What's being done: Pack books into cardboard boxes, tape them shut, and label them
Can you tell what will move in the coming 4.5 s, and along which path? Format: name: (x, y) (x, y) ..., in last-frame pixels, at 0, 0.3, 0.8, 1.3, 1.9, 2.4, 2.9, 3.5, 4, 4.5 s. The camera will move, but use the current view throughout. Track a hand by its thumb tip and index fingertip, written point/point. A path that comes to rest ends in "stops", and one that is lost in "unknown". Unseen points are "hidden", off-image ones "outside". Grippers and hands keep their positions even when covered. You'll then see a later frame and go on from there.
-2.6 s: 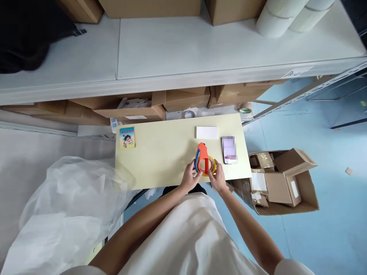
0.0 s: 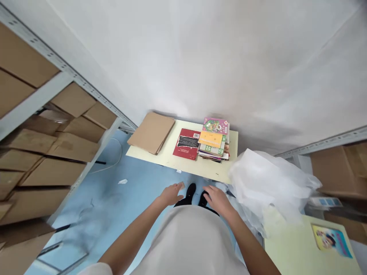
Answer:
white foam wrapping sheet: (258, 177) (258, 177) (258, 177) (258, 177) (262, 184) (307, 221) (314, 252) (306, 271) (304, 270) (307, 272)
left hand: (182, 197)/(184, 187) (171, 188)/(169, 180) (161, 160)/(161, 158) (187, 162)/(190, 159) (256, 178)/(249, 164) (301, 173)/(303, 188) (320, 230)/(312, 221) (299, 232)/(296, 224) (289, 250)/(300, 245) (320, 231)/(320, 230)
right hand: (206, 194)/(202, 190) (197, 189)/(194, 183) (179, 164)/(178, 157) (199, 164)/(200, 156) (269, 194)/(282, 191) (331, 231)/(345, 216) outside/(318, 265) outside outside (333, 251)/(330, 245)

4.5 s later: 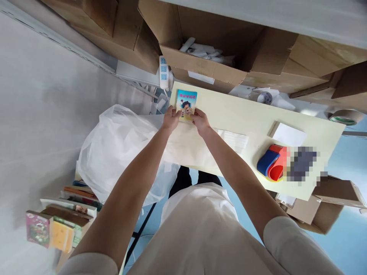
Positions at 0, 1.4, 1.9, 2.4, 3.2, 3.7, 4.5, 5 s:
small blue and yellow children's book: (186, 105) (225, 151) (234, 160) (219, 152) (225, 157) (210, 151) (205, 148) (194, 122)
white foam wrapping sheet: (204, 147) (198, 145) (209, 149) (205, 149) (215, 154) (208, 152) (204, 150) (194, 123)
left hand: (180, 111)/(180, 109) (218, 166)/(221, 153) (235, 173)/(236, 162) (208, 152)/(207, 147) (223, 160)/(224, 162) (204, 161)/(202, 157) (195, 157)/(195, 156) (190, 137)/(187, 134)
right hand: (190, 114)/(189, 110) (229, 156)/(235, 154) (238, 169)/(237, 163) (222, 154)/(214, 150) (225, 166)/(227, 161) (215, 163)/(220, 156) (207, 165)/(211, 156) (195, 140)/(200, 131)

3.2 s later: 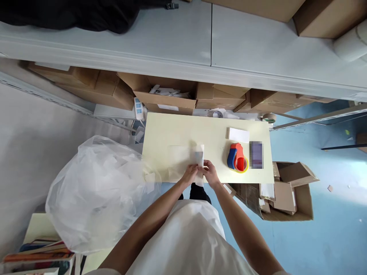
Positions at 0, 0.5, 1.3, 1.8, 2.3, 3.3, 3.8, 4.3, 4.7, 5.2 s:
small blue and yellow children's book: (198, 161) (187, 161) (182, 159) (169, 140) (158, 127) stops
white foam wrapping sheet: (190, 162) (186, 163) (182, 162) (169, 141) (159, 128) stops
left hand: (198, 165)/(200, 167) (183, 171)/(182, 169) (175, 170)/(175, 171) (167, 153)/(164, 152) (155, 139)/(154, 138) (180, 194)/(178, 185) (153, 247)/(150, 236) outside outside outside
right hand: (199, 168)/(201, 164) (193, 170)/(196, 163) (186, 173)/(189, 165) (172, 154)/(176, 147) (162, 143)/(166, 136) (190, 182)/(189, 177) (170, 207)/(170, 199) outside outside outside

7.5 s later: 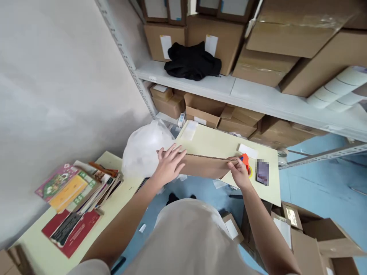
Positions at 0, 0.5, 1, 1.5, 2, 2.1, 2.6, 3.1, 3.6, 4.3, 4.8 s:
brown folding cardboard box: (202, 166) (210, 151) (209, 145) (209, 143) (212, 140) (212, 141) (214, 142) (213, 141) (214, 141) (213, 141) (213, 147)
left hand: (181, 163)/(186, 153) (198, 146)/(203, 142) (202, 141)/(202, 143) (205, 145)/(205, 146) (204, 134)/(203, 129) (202, 134)/(200, 128) (199, 131)/(197, 134) (201, 134)/(201, 134) (203, 147)/(205, 140) (201, 139)/(195, 129) (202, 140)/(203, 133)
right hand: (227, 163)/(226, 163) (234, 152)/(232, 153) (223, 148)/(224, 147) (221, 142)/(224, 145) (221, 136)/(223, 139) (220, 137)/(221, 139) (232, 150)/(236, 138) (231, 150)/(229, 137) (221, 151)/(219, 149) (223, 145)/(229, 131) (222, 157)/(224, 147)

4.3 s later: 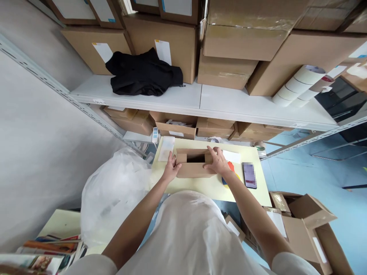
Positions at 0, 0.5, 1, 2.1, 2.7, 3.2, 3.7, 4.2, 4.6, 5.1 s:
orange and blue tape dispenser: (231, 170) (231, 170) (231, 170) hidden (213, 166) (212, 167) (215, 169) (206, 167) (205, 167) (215, 166)
brown folding cardboard box: (194, 163) (195, 170) (198, 168) (201, 169) (197, 172) (199, 173) (199, 173) (199, 173) (199, 173) (201, 171)
left hand: (180, 164)/(171, 152) (182, 165)/(181, 156) (188, 171)/(190, 160) (199, 172)/(201, 162) (197, 169)/(201, 164) (196, 161)/(197, 165) (177, 159)/(176, 163) (181, 165)/(182, 168) (182, 172)/(182, 157) (188, 181)/(192, 154)
right hand: (206, 165)/(209, 148) (208, 179)/(208, 167) (208, 174)/(210, 162) unknown

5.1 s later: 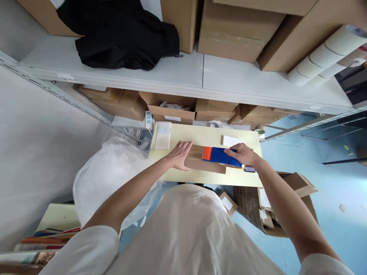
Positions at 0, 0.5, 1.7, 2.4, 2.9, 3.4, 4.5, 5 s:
orange and blue tape dispenser: (221, 156) (226, 154) (220, 154) (235, 163) stops
brown folding cardboard box: (204, 160) (192, 156) (187, 156) (192, 157) (197, 157) (196, 156) (202, 158) (202, 158)
left hand: (189, 170)/(193, 142) (179, 171)/(179, 143) (215, 170)/(214, 153) unknown
right hand: (224, 151)/(236, 158) (230, 151)/(237, 156) (221, 154)/(225, 158) (220, 170)/(227, 156) (215, 154)/(215, 150) (214, 158)/(214, 153) (222, 157)/(221, 158) (226, 155)/(227, 152)

